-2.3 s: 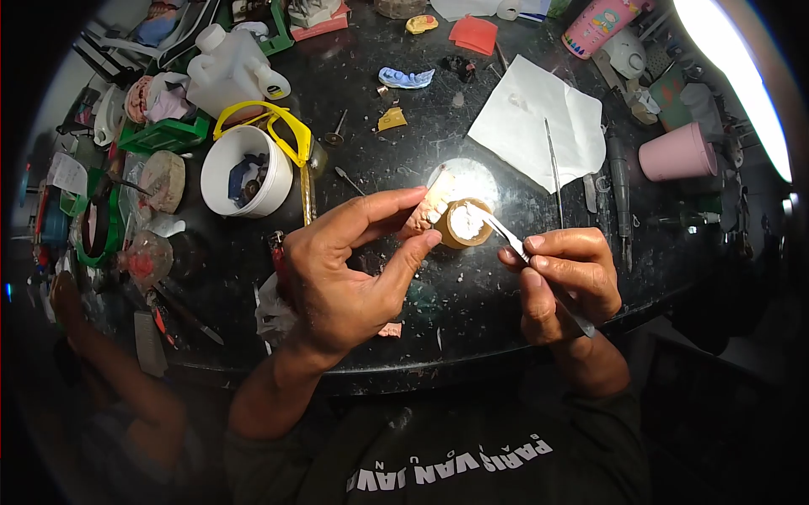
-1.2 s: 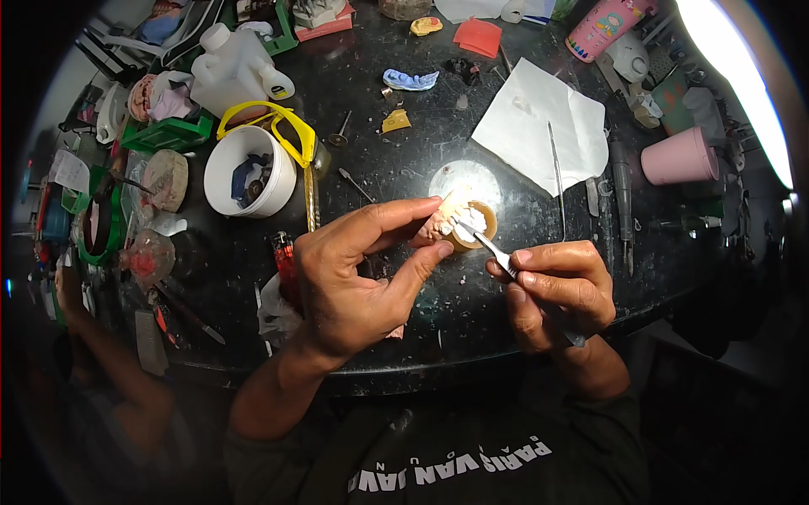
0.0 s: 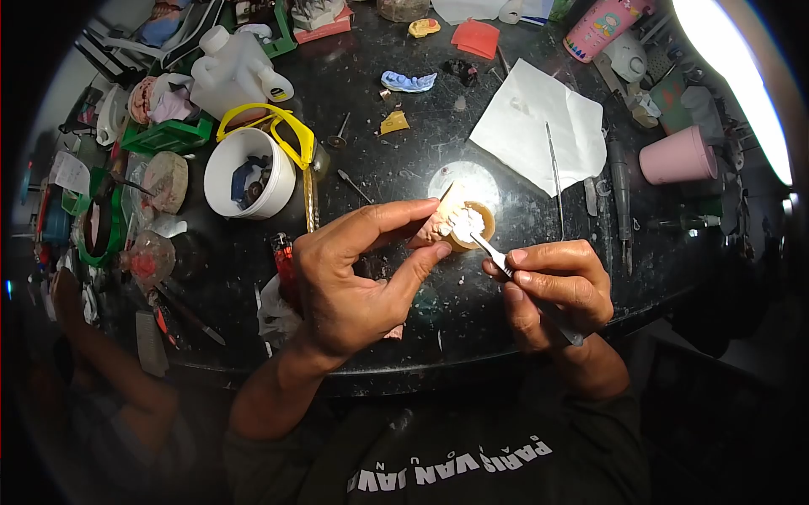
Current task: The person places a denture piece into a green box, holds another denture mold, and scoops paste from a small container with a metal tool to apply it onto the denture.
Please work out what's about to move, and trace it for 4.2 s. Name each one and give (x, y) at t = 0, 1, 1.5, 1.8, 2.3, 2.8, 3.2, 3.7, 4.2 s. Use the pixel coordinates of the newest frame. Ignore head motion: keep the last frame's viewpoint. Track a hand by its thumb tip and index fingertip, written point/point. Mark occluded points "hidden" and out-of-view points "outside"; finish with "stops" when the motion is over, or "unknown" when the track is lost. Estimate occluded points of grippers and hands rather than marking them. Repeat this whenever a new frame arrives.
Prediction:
right hand: (502, 281)/(512, 274) (501, 280)/(514, 275) (508, 284)/(525, 277) (505, 278)/(521, 270) (503, 280)/(518, 272) (503, 286)/(514, 277) (525, 272)/(535, 272) (521, 261)/(530, 263) (502, 281)/(516, 277)

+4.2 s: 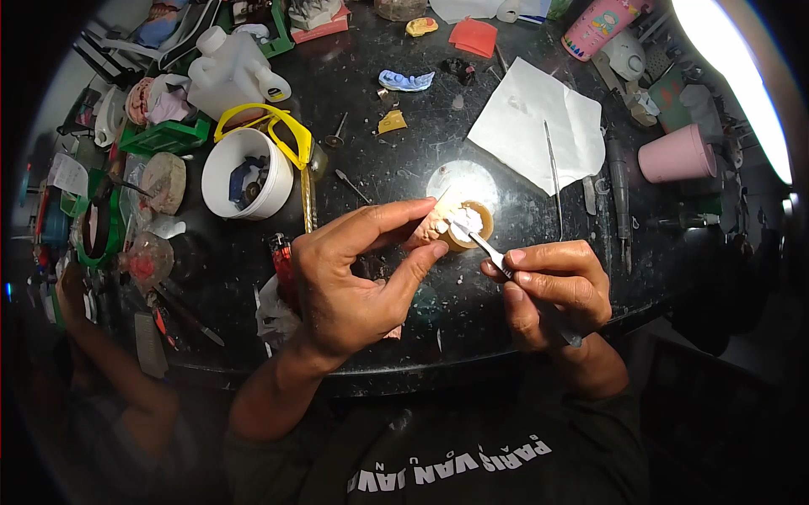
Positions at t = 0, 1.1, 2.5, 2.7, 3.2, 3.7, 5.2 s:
pink dental cast with cream teeth: (436, 220) (436, 220) (423, 216) (410, 214) (412, 213) (419, 211) (409, 218)
metal dental spatula: (514, 279) (519, 278) (529, 272) (530, 268) (522, 269) (524, 268) (489, 278)
left hand: (432, 249)/(426, 200) (433, 251)/(427, 205) (431, 249)/(421, 203) (420, 244)/(410, 199) (421, 244)/(412, 198) (424, 242)/(414, 198) (411, 234)/(414, 192)
right hand: (501, 280)/(515, 276) (501, 279)/(517, 273) (521, 265)/(532, 265) (517, 254)/(528, 257) (507, 253)/(515, 259) (514, 254)/(524, 256) (477, 289)/(478, 284)

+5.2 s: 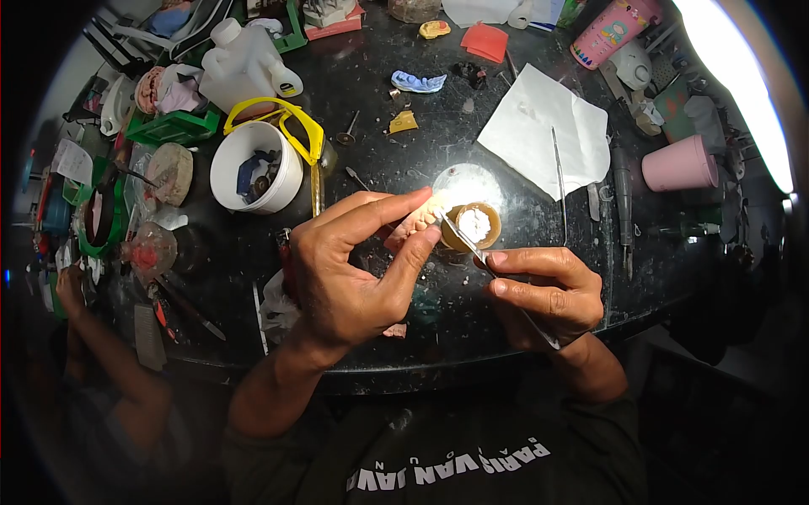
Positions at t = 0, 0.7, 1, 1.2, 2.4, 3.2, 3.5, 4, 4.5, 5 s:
metal dental spatula: (498, 278) (528, 267) (525, 266) (528, 263) (508, 278) (506, 277) (506, 278) (502, 281) (526, 273) (507, 282)
right hand: (485, 289)/(488, 284) (522, 254)/(521, 253) (517, 256)/(515, 252) (516, 251)/(518, 251) (491, 288)/(499, 282) (489, 290)/(498, 281) (490, 290)/(494, 282) (494, 292)/(496, 287) (516, 268)/(511, 258) (495, 291)/(501, 285)

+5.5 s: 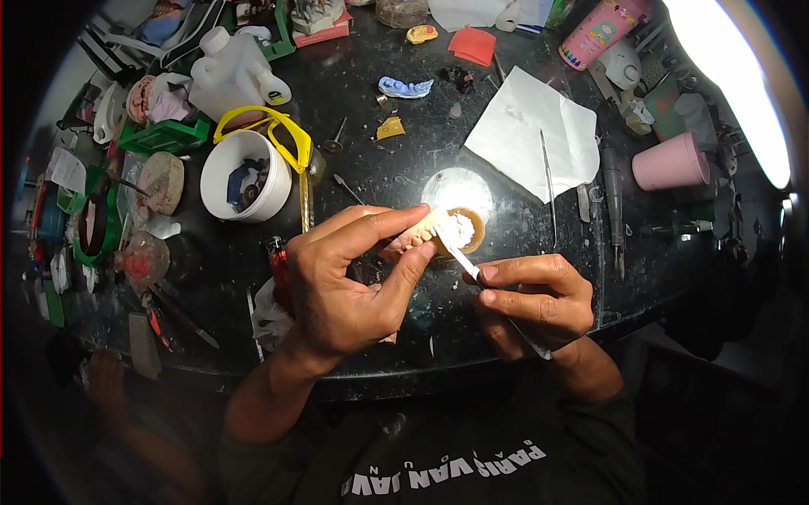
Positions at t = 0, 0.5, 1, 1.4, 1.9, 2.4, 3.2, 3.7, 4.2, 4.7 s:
metal dental spatula: (489, 290) (489, 287) (486, 289) (506, 281) (508, 279) (495, 290) (490, 289) (489, 292) (513, 286) (519, 258)
right hand: (480, 305)/(479, 294) (478, 302)/(482, 292) (477, 305)/(476, 297) (497, 288)/(497, 280) (498, 273)/(493, 263) (484, 306)/(487, 293) (480, 314)/(483, 299) (479, 319)/(481, 301) (492, 296)/(497, 290) (497, 249)/(469, 234)

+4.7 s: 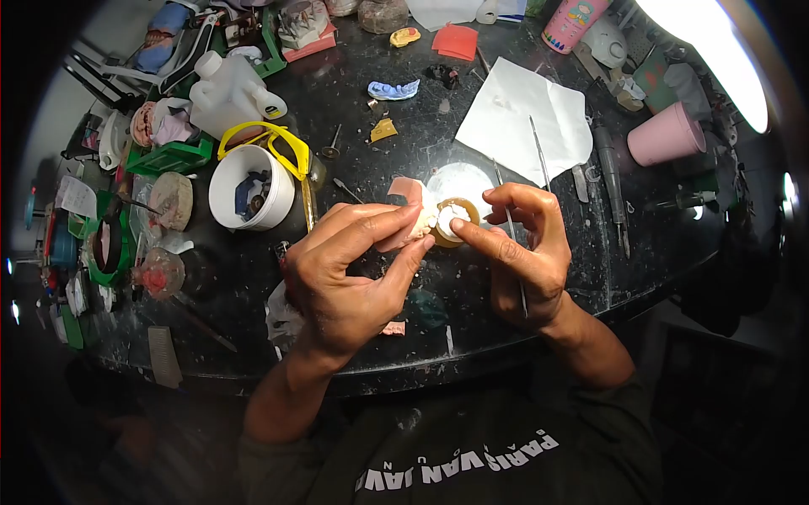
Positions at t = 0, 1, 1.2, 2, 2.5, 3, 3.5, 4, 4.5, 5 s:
metal dental spatula: (512, 240) (512, 256) (512, 254) (497, 267) (491, 270) (491, 270) (512, 251) (513, 251) (494, 270) (489, 272)
right hand: (491, 234)/(459, 221) (495, 252)/(492, 244) (496, 248)/(492, 241) (478, 271)/(481, 264) (473, 275)/(475, 269) (474, 275)/(475, 269) (498, 241)/(494, 237) (495, 244)/(493, 239) (478, 271)/(481, 269) (472, 273)/(478, 277)

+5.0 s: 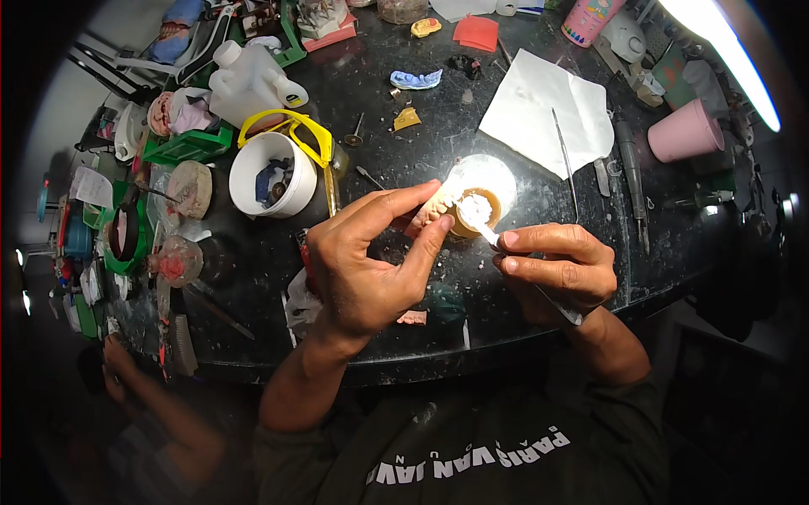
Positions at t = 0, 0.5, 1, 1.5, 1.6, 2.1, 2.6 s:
pink dental cast with cream teeth: (435, 208) (436, 208) (436, 208) (438, 209) (439, 209) (436, 209) (335, 145)
metal dental spatula: (514, 261) (511, 263) (510, 264) (510, 261) (511, 261) (515, 262) (587, 201)
left hand: (435, 221)/(432, 183) (434, 221)/(431, 182) (434, 222)/(431, 183) (437, 223)/(435, 184) (438, 223)/(435, 184) (436, 222)/(432, 182) (313, 162)/(305, 138)
right hand: (497, 262)/(503, 266) (497, 265)/(497, 267) (494, 266)/(496, 268) (496, 263)/(495, 264) (497, 263)/(496, 263) (502, 260)/(504, 259) (559, 181)/(566, 169)

